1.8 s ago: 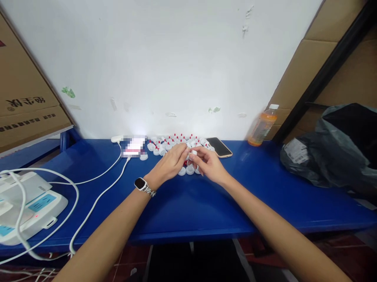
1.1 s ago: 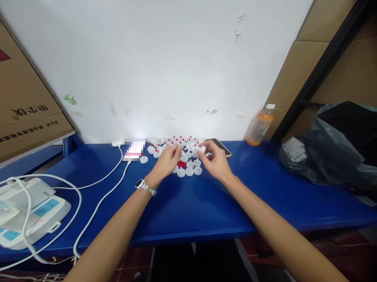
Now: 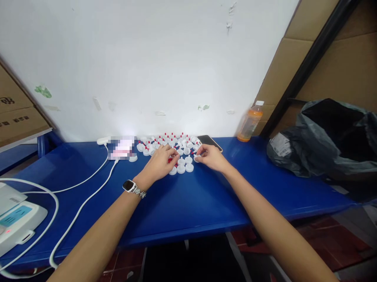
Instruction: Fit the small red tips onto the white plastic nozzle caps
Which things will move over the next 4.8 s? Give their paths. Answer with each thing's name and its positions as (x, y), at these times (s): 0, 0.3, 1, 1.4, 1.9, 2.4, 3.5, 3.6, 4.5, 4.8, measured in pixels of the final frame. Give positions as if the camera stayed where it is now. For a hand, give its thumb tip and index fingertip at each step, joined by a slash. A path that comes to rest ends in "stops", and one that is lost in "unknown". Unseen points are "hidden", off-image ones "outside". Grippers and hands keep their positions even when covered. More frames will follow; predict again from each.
white plastic nozzle cap: hidden hidden (185, 149) (179, 153) (175, 153) (184, 147) (187, 150) hidden hidden hidden
white plastic nozzle cap: hidden hidden hidden hidden hidden hidden hidden hidden (190, 145) (182, 149)
left hand: (179, 156)/(178, 159) (179, 156)/(178, 159) (175, 151)/(175, 153) (176, 149)/(173, 156) (170, 141)/(166, 154) (175, 154)/(176, 154) (180, 151)/(178, 150) (179, 151)/(178, 152) (182, 152)/(182, 151) (180, 149)/(179, 151)
right hand: (196, 160)/(197, 156) (194, 161)/(195, 161) (188, 150)/(187, 150) (179, 153)/(177, 151) (179, 153)/(178, 154) (189, 149)/(186, 146) (188, 148)/(187, 149) (187, 150)/(186, 151) (190, 146)/(190, 144) (181, 147)/(181, 145)

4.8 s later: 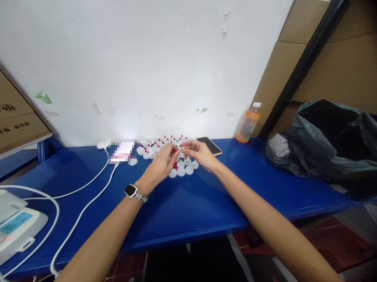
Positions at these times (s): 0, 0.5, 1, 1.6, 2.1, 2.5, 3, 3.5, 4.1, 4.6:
white plastic nozzle cap: (181, 152) (181, 157) (194, 147) (194, 156) hidden hidden hidden hidden hidden hidden
white plastic nozzle cap: hidden hidden hidden hidden (183, 148) (181, 148) (174, 148) (176, 155) (182, 143) (183, 149)
left hand: (179, 152)/(178, 154) (178, 153)/(174, 161) (169, 149)/(167, 157) (179, 159)/(178, 163) (177, 158)/(177, 162) (175, 151)/(176, 150) (169, 143)/(169, 155) (172, 150)/(170, 157) (158, 138)/(158, 152) (171, 155)/(171, 158)
right hand: (181, 150)/(180, 148) (177, 158)/(176, 160) (192, 149)/(192, 145) (195, 156)/(194, 154) (183, 148)/(184, 148) (180, 146)/(184, 149) (175, 151)/(182, 152) (175, 151)/(181, 154) (180, 150)/(187, 152) (180, 152)/(180, 147)

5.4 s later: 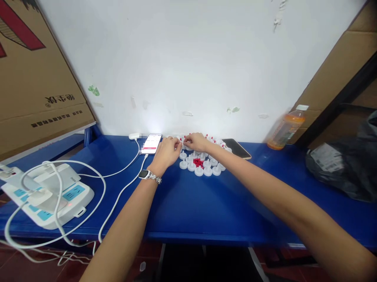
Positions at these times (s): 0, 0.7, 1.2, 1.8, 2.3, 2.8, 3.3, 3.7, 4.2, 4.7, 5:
white plastic nozzle cap: hidden (175, 148) (200, 146) (213, 141) (198, 144) hidden hidden hidden hidden hidden hidden
white plastic nozzle cap: hidden hidden hidden hidden hidden hidden hidden (204, 142) (203, 153) (212, 147) (216, 145)
left hand: (181, 143)/(180, 148) (168, 144)/(170, 145) (195, 143)/(193, 149) (197, 146)/(193, 151) (191, 149)/(190, 153) (192, 150)/(191, 154) (197, 151)/(194, 156) (196, 150)/(195, 152) (201, 145)/(197, 153) (193, 136)/(192, 149) (203, 155)/(200, 158)
right hand: (184, 143)/(186, 145) (175, 152)/(181, 150) (199, 148)/(198, 145) (215, 144)/(214, 136) (197, 140)/(197, 140) (194, 141)/(194, 142) (204, 146)/(203, 144) (204, 143)/(205, 140) (204, 149)/(200, 151) (210, 149)/(208, 144) (216, 147)/(213, 144)

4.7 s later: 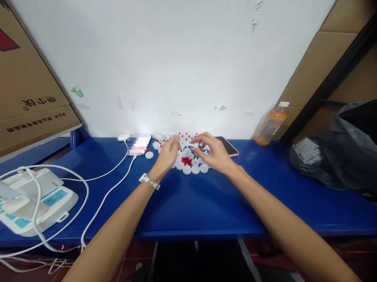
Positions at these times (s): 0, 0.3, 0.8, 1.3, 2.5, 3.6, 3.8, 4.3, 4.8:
white plastic nozzle cap: hidden hidden hidden (187, 140) (203, 146) hidden hidden hidden hidden
white plastic nozzle cap: hidden hidden hidden hidden hidden (188, 138) (193, 137) (192, 154) (202, 146)
left hand: (177, 136)/(177, 148) (189, 154)/(187, 157) (185, 154)/(184, 155) (183, 152)/(182, 155) (186, 152)/(184, 156) (182, 154)/(182, 159) (182, 152)/(183, 157) (190, 153)/(188, 157) (187, 152)/(185, 156)
right hand: (193, 148)/(191, 142) (202, 146)/(198, 142) (192, 145)/(192, 145) (187, 138)/(187, 139) (199, 145)/(199, 143) (188, 134)/(189, 135) (191, 133)/(190, 132) (190, 156)/(188, 153) (199, 146)/(197, 144)

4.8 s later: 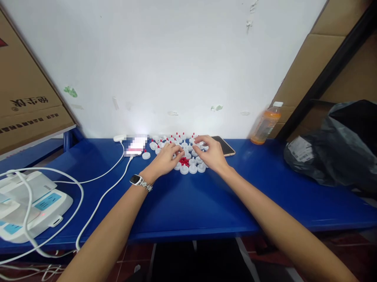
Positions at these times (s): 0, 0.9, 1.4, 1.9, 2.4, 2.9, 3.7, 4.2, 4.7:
white plastic nozzle cap: hidden (180, 139) (186, 140) (189, 150) (190, 139) hidden hidden hidden hidden
white plastic nozzle cap: hidden hidden hidden hidden hidden (180, 138) (185, 143) (190, 149) (203, 140)
left hand: (184, 153)/(183, 156) (180, 153)/(179, 159) (180, 147)/(179, 151) (183, 144)/(182, 153) (181, 153)/(183, 154) (180, 155)/(181, 159) (181, 148)/(180, 151) (187, 146)/(185, 155) (186, 155)/(187, 157)
right hand: (196, 146)/(194, 144) (180, 137)/(182, 136) (186, 140)/(185, 137) (191, 150)/(189, 149) (188, 138)/(187, 137) (181, 134)/(181, 134) (187, 142)/(187, 140) (190, 151)/(186, 148) (200, 140)/(199, 139)

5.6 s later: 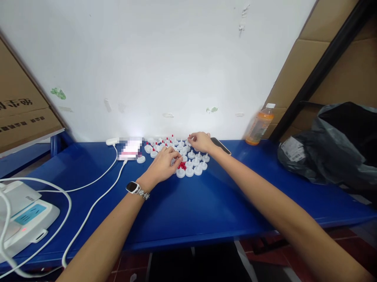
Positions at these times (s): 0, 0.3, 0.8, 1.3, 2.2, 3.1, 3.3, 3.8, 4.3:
white plastic nozzle cap: hidden (196, 146) (188, 151) (186, 152) (189, 136) hidden hidden hidden hidden
white plastic nozzle cap: hidden hidden hidden hidden hidden hidden (193, 141) (188, 150) (184, 154)
left hand: (182, 159)/(181, 162) (184, 158)/(183, 162) (184, 153)/(185, 151) (181, 147)/(179, 157) (181, 157)/(180, 156) (183, 158)/(182, 160) (184, 157)/(183, 158) (184, 151)/(181, 154) (181, 148)/(178, 158)
right hand: (189, 140)/(189, 142) (194, 148)/(196, 144) (191, 152)/(187, 149) (185, 156)/(181, 149) (186, 136)/(186, 135) (192, 146)/(192, 145) (191, 140)/(193, 141) (189, 145)/(192, 150) (185, 153)/(188, 149)

